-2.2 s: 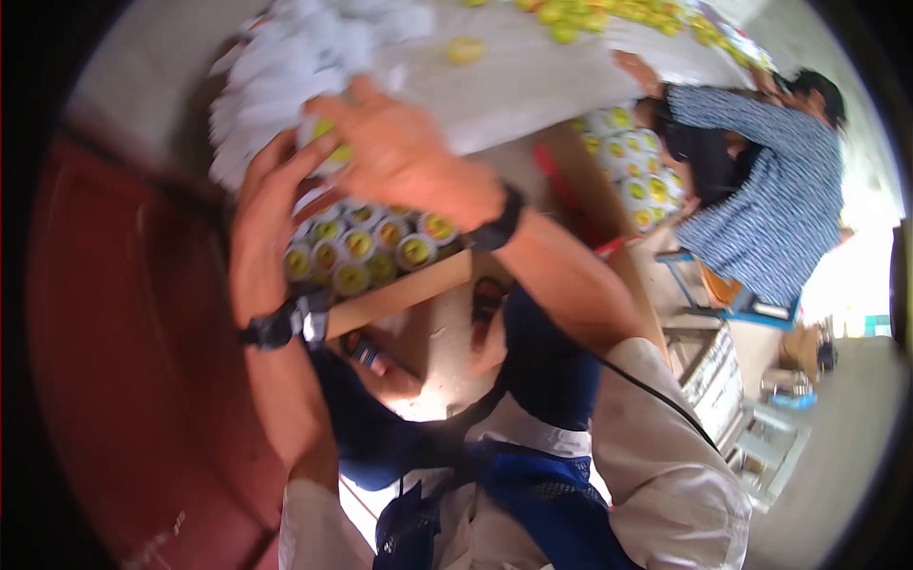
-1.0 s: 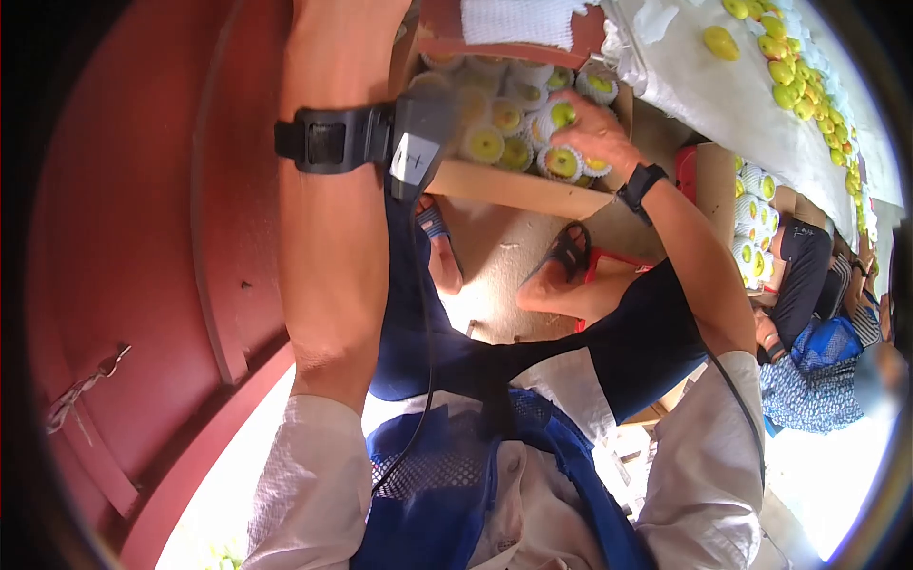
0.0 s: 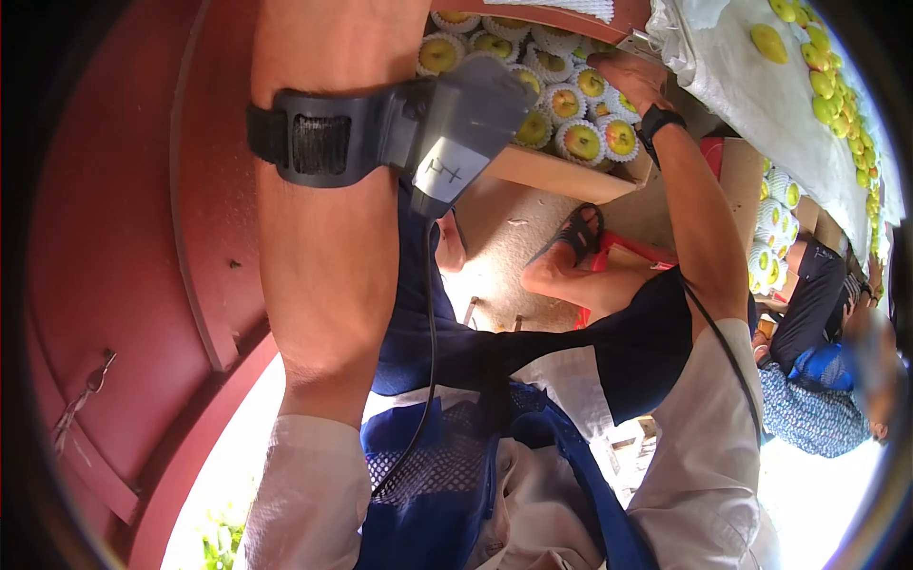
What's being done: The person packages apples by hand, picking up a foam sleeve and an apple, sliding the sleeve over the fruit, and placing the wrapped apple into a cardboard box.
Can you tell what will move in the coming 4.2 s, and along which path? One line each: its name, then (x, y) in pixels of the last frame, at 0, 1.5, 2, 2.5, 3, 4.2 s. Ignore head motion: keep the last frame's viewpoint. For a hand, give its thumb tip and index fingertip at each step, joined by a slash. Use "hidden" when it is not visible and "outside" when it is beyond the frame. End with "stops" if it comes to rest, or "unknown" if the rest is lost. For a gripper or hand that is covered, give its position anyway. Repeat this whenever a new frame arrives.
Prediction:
white foam net sleeve: (707, 6) (707, 6) (707, 6) (707, 6) (712, 3) outside
right hand: (589, 58)/(606, 54) (593, 54)/(604, 42) (597, 65)/(597, 63) (620, 123)/(624, 112) (723, 14)/(724, 33) (782, 42)/(754, 30)

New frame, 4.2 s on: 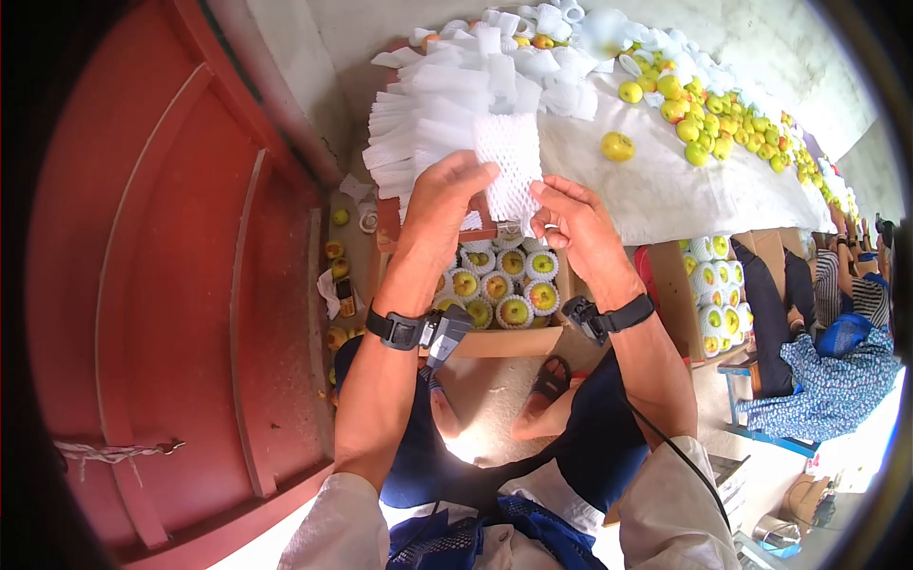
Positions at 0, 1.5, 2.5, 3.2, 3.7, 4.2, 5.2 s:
white foam net sleeve: (508, 164) (535, 169) (463, 147) (452, 141) (454, 143) (460, 147) (520, 170)
yellow-green apple: (616, 147) (616, 147) (614, 146) (595, 166) (566, 197) (567, 201) (565, 209)
left hand: (492, 166)/(499, 166) (530, 191)/(522, 184) (461, 143)/(464, 138) (450, 139)/(451, 137) (450, 141)/(452, 141) (456, 148)/(457, 150) (517, 169)/(514, 166)
right hand: (537, 187)/(529, 190) (573, 175)/(566, 172) (609, 151)/(627, 129) (602, 164)/(595, 157) (557, 211)/(577, 183) (555, 218)/(584, 186) (557, 178)/(547, 174)

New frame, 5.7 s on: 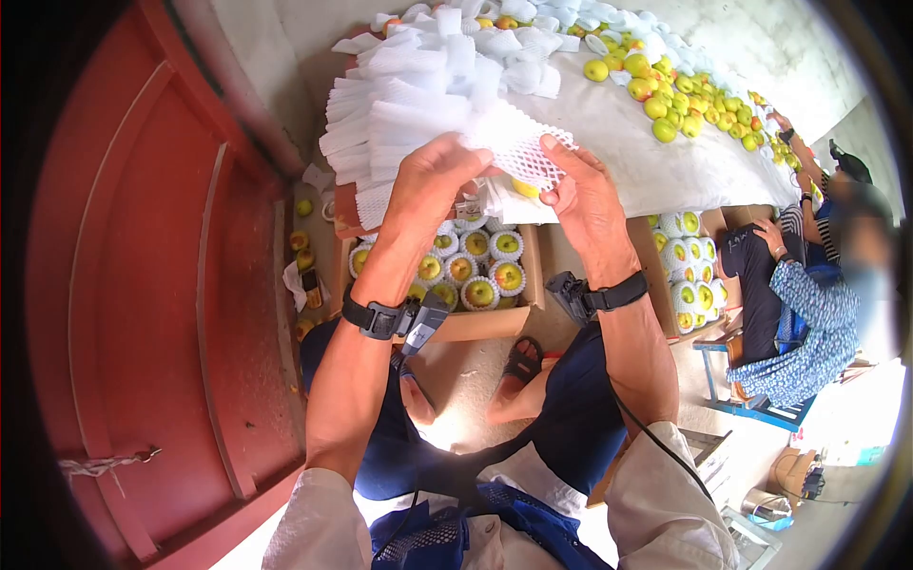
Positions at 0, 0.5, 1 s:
white foam net sleeve: (519, 147) (547, 149) (534, 187)
left hand: (488, 153)/(488, 154) (493, 162)/(501, 151) (512, 165)/(522, 153)
right hand: (551, 143)/(540, 140) (572, 147)/(564, 137) (555, 169)/(541, 153)

